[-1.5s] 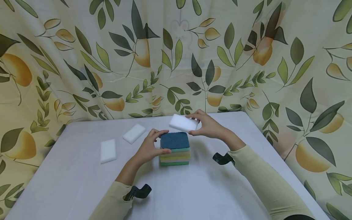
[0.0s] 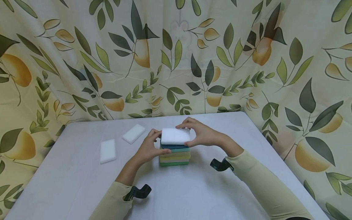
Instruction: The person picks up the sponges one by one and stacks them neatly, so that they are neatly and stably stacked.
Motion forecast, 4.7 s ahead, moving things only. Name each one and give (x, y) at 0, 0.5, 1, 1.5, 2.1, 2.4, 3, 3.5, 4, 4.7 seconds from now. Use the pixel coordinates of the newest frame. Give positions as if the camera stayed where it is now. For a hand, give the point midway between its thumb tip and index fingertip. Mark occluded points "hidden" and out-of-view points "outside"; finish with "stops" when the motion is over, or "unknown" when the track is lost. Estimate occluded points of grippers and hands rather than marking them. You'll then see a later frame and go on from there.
left hand: (176, 141) (176, 142) (176, 141) (176, 141) (176, 140) (176, 140) (163, 139) (129, 137) (114, 145) (114, 151)

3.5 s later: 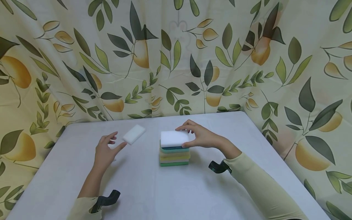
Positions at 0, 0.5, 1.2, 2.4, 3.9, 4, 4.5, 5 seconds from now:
white sponge: (108, 151) (108, 151) (108, 150) (110, 149) (119, 137) (121, 136) (129, 132) (135, 128)
left hand: (129, 137) (114, 146) (114, 152) (114, 152) (124, 138) (126, 137) (134, 133) (140, 129)

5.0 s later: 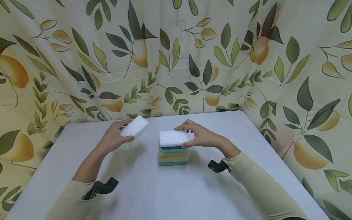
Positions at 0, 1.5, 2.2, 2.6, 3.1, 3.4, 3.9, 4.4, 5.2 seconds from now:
white sponge: (134, 128) (160, 129) (166, 131) (169, 131) (171, 132) (173, 133) stops
left hand: (139, 128) (164, 129) (170, 131) (173, 130) (176, 131) (178, 131) stops

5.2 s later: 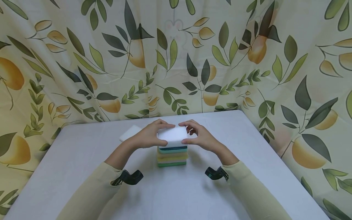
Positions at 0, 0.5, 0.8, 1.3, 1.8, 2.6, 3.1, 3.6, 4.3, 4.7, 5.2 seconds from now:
white sponge: (130, 133) (130, 133) (130, 133) (130, 133) (130, 133) (131, 134) (132, 134) (133, 134) (134, 131) (140, 127) (147, 124)
left hand: (177, 134) (176, 132) (167, 125) (144, 125) (138, 127) (137, 134) (137, 135) (138, 135) (140, 132) (146, 128) (153, 124)

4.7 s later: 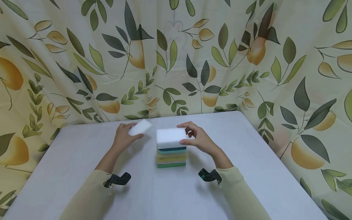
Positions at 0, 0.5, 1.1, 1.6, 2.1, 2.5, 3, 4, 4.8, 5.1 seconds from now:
white sponge: (140, 128) (147, 124) (150, 121) (153, 121) (156, 122) (161, 123) (166, 127) (170, 131) stops
left hand: (145, 129) (152, 124) (155, 122) (158, 122) (162, 123) (166, 124) (172, 126) (177, 131) stops

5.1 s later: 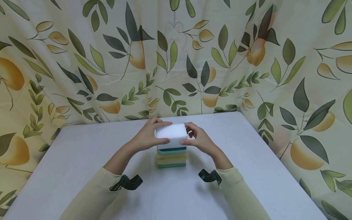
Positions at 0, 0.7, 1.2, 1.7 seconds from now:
left hand: (177, 132) (176, 131) (170, 132) (170, 132)

